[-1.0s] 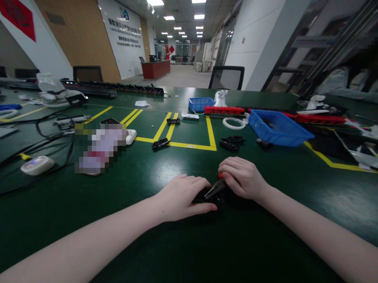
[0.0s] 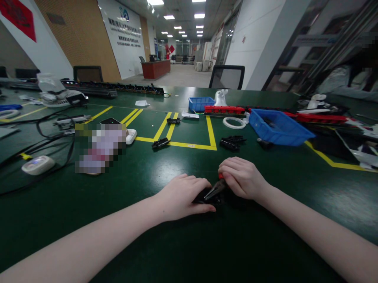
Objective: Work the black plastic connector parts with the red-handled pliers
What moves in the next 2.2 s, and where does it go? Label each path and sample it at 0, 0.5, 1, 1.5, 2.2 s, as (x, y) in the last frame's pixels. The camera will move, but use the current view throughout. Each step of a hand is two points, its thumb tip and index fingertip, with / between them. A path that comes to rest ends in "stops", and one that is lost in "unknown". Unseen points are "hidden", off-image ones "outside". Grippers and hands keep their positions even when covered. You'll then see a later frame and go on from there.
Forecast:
right hand: (223, 172)/(221, 178) (220, 175)/(220, 176) (219, 190)/(217, 174) (217, 197)/(218, 176) (225, 195)/(214, 168)

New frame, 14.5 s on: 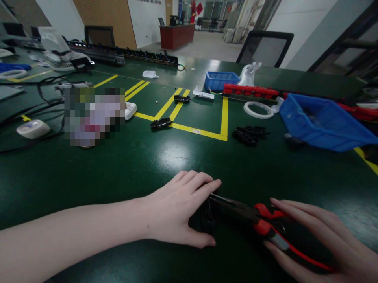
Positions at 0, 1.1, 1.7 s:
left hand: (214, 247)/(222, 182) (213, 244)/(221, 193) (214, 251)/(222, 194)

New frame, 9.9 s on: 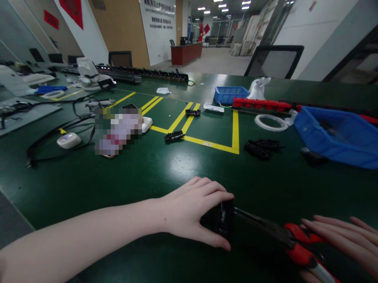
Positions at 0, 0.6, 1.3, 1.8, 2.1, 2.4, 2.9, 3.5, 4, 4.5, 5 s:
red-handled pliers: hidden hidden hidden hidden hidden (269, 243) (250, 238) (229, 215) (233, 234) (229, 229) (228, 231)
black plastic connector: (224, 218) (242, 190) (236, 186) stops
black plastic connector: (174, 137) (174, 137) (175, 134) (177, 147) (179, 194) (181, 209) (186, 207) (182, 203) (175, 202) (174, 200) (173, 204)
left hand: (231, 252)/(237, 197) (253, 220)/(247, 175) (178, 139)/(179, 129) (174, 155)/(181, 143) (173, 202)/(185, 185) (182, 219)/(188, 214) (186, 214)/(192, 212) (184, 220)/(190, 204) (178, 232)/(186, 208) (176, 231)/(189, 206) (178, 228)/(197, 200)

